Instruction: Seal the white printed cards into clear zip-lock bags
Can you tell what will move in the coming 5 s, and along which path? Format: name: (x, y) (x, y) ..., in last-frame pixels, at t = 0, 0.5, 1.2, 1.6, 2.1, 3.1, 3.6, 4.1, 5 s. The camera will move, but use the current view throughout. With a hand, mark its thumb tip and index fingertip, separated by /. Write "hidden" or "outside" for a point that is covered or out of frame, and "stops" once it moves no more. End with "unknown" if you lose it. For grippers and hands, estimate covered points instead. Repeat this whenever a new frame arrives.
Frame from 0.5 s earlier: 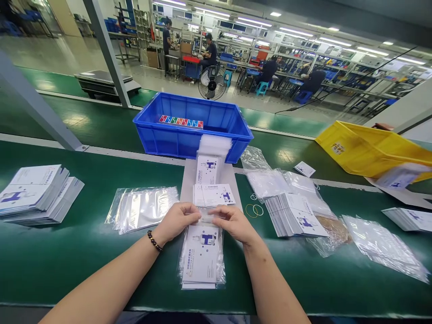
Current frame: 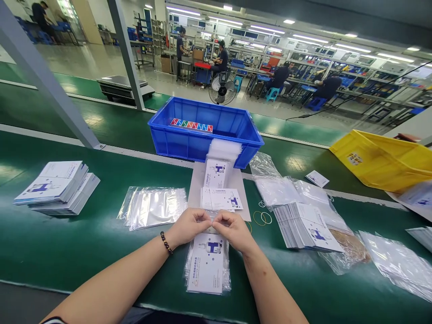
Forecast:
white printed card: (207, 263) (211, 249) (211, 249) (211, 249) hidden hidden hidden hidden hidden
clear zip-lock bag: (207, 256) (209, 247) (209, 247) hidden hidden hidden hidden hidden hidden
white printed card: (223, 199) (223, 199) (223, 199) (223, 199) (223, 199) (218, 227) (210, 259) (206, 262) (210, 251)
clear zip-lock bag: hidden (162, 203) (203, 241) (207, 244) (203, 257) (206, 257) (210, 254) (207, 256) (210, 247)
left hand: (212, 223)/(210, 227) (170, 210)/(168, 213) (205, 209)/(199, 221) (210, 220)/(199, 228) (204, 222)/(202, 224) (213, 228)/(209, 234) (211, 220)/(205, 224) (212, 222)/(208, 228) (172, 208)/(178, 206)
right hand: (213, 222)/(215, 228) (220, 212)/(216, 212) (207, 219)/(200, 212) (218, 213)/(214, 223) (213, 224)/(213, 232) (232, 208)/(231, 207) (218, 224)/(215, 218) (212, 223)/(215, 228) (220, 212)/(216, 216)

